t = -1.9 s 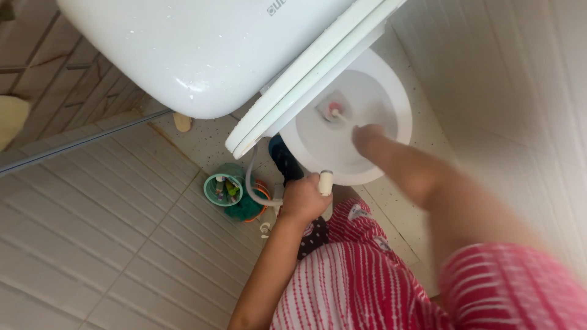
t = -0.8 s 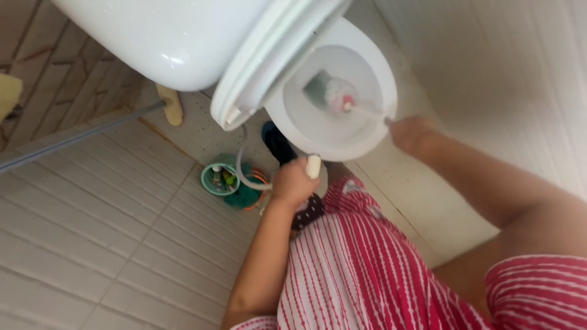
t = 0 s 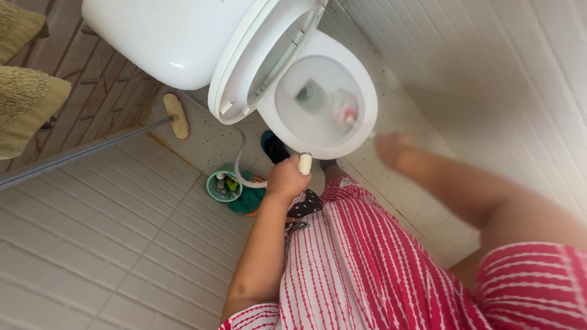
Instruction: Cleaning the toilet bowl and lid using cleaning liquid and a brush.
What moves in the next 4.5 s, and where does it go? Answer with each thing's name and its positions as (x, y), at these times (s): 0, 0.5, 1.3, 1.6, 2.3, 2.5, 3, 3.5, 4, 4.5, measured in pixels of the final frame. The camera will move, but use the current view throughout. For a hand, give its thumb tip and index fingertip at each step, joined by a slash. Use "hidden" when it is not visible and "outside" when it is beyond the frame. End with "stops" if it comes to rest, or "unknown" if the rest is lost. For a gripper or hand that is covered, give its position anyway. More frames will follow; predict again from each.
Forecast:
toilet brush with pink head and purple grip: (360, 127) (359, 133) (309, 125) (298, 123) (306, 118) (339, 97) (338, 90) (327, 84) (321, 86) (313, 92)
right hand: (383, 149)/(382, 142) (379, 148)/(381, 150) (331, 146)/(324, 131) (314, 149)/(311, 135) (323, 140)/(318, 132) (333, 105)/(338, 107) (336, 101)/(341, 104) (328, 105)/(331, 106) (328, 109)/(332, 108) (326, 115)/(328, 115)

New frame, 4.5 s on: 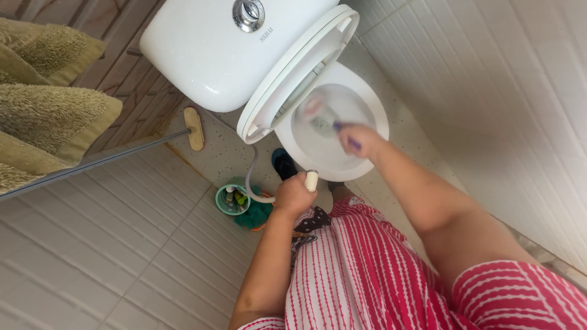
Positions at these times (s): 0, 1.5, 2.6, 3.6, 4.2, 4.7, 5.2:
toilet brush with pink head and purple grip: (327, 116) (359, 161) (357, 166) (335, 155) (345, 143) (328, 136) (352, 145)
left hand: (314, 189)/(307, 182) (314, 190)/(305, 182) (312, 191)/(304, 184) (312, 193)/(304, 187) stops
right hand: (339, 139)/(340, 139) (374, 172)/(367, 163) (375, 177)/(376, 178) (358, 168)/(355, 165) (359, 156)/(358, 153) (328, 158)/(331, 155) (356, 169)/(356, 165)

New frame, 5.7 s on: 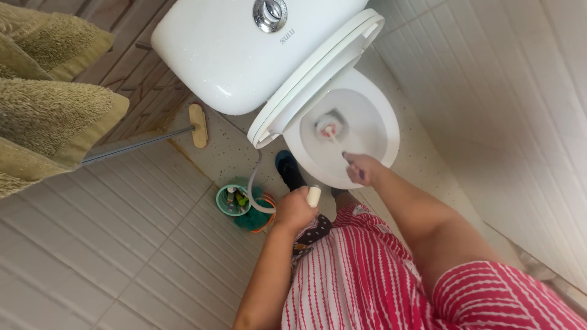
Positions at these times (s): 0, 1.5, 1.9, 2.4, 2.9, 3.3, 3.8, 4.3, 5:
toilet brush with pink head and purple grip: (337, 143) (354, 159) (332, 137) (330, 130) (341, 122) (366, 125) (360, 127) (408, 172) (402, 174)
white bidet sprayer with hose: (313, 197) (319, 187) (317, 187) (316, 179) (315, 184) (315, 185) (313, 184) (316, 184) (321, 190)
left hand: (315, 207)/(308, 198) (323, 193)/(315, 188) (322, 193)/(313, 186) (321, 186)/(313, 181) (321, 192)/(312, 184) (321, 192)/(312, 185) (319, 192)/(310, 185) (321, 193)/(313, 184) (326, 198)/(317, 188)
right hand: (354, 166)/(353, 165) (379, 175)/(372, 169) (340, 150)/(343, 151) (334, 159)/(335, 148) (342, 148)/(343, 139) (368, 159)/(367, 149) (357, 162)/(355, 149) (428, 190)/(428, 191) (425, 196)/(420, 193)

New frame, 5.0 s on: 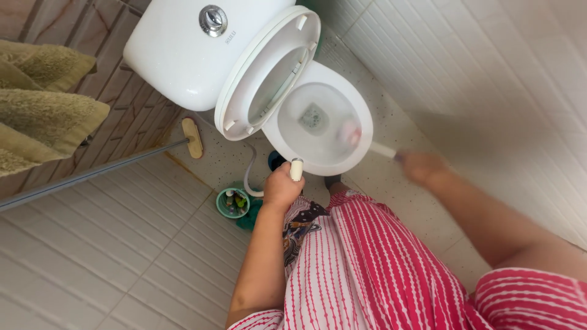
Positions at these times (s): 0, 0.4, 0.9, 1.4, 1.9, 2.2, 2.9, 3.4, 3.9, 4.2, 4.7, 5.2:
toilet brush with pink head and purple grip: (375, 147) (366, 159) (321, 159) (368, 124) (363, 145) (306, 125) (310, 111) (333, 110) (327, 111) (336, 107) (309, 111) (297, 125)
right hand: (399, 162)/(396, 162) (393, 173)/(390, 168) (342, 173)/(340, 169) (398, 147)/(393, 139) (386, 162)/(381, 158) (326, 156)/(319, 144) (330, 131)/(323, 121) (335, 135)/(333, 131) (327, 130)/(333, 128) (330, 131)/(330, 128) (318, 132)/(318, 126) (309, 143)/(308, 136)

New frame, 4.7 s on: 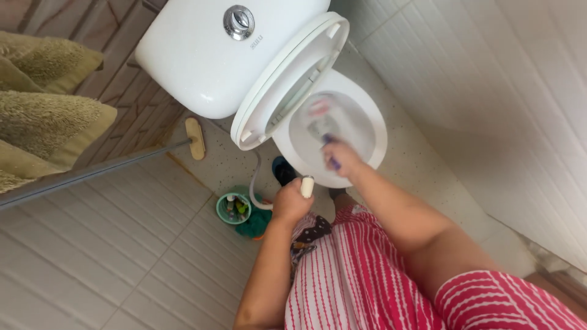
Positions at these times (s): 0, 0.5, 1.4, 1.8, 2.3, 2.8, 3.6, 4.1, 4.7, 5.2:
toilet brush with pink head and purple grip: (323, 124) (309, 137) (354, 170) (370, 164) (366, 169) (325, 161) (367, 154) (361, 162) (361, 130) (357, 123)
right hand: (330, 146)/(330, 139) (320, 156)/(320, 149) (373, 185)/(370, 178) (397, 174)/(395, 172) (393, 176)/(389, 175) (347, 180)/(343, 175) (391, 176)/(387, 168) (373, 182)/(372, 178) (370, 146)/(377, 147) (362, 150)/(363, 144)

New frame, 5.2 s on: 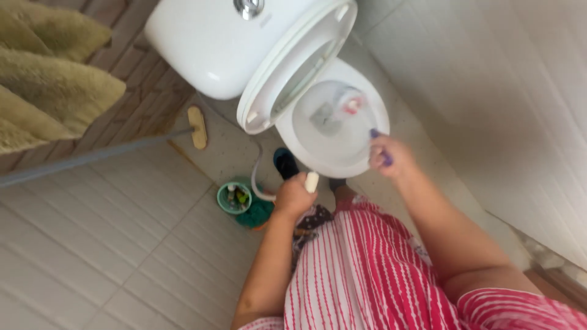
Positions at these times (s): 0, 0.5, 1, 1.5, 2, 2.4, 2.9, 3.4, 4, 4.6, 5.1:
toilet brush with pink head and purple grip: (363, 118) (337, 165) (316, 134) (343, 157) (337, 150) (337, 138) (341, 140) (336, 131) (314, 145) (327, 154) (345, 163)
white bidet sprayer with hose: (311, 182) (311, 185) (311, 190) (310, 188) (309, 190) (310, 186) (308, 189) (308, 185) (300, 177) (307, 168) (327, 167)
left hand: (314, 192)/(306, 184) (313, 191)/(306, 184) (313, 197)/(306, 190) (313, 193)/(306, 188) (312, 195)/(305, 189) (313, 192)/(307, 184) (311, 193)/(304, 188) (311, 192)/(303, 186) (306, 181)/(297, 176) (312, 177)/(303, 171) (327, 175)/(321, 169)
right hand: (368, 145)/(369, 140) (360, 192)/(356, 180) (325, 160)/(323, 152) (360, 178)/(358, 172) (352, 167)/(347, 163) (356, 164)/(350, 145) (360, 155)/(356, 152) (350, 152)/(348, 143) (331, 163)/(328, 158) (351, 191)/(347, 175) (370, 207)/(369, 187)

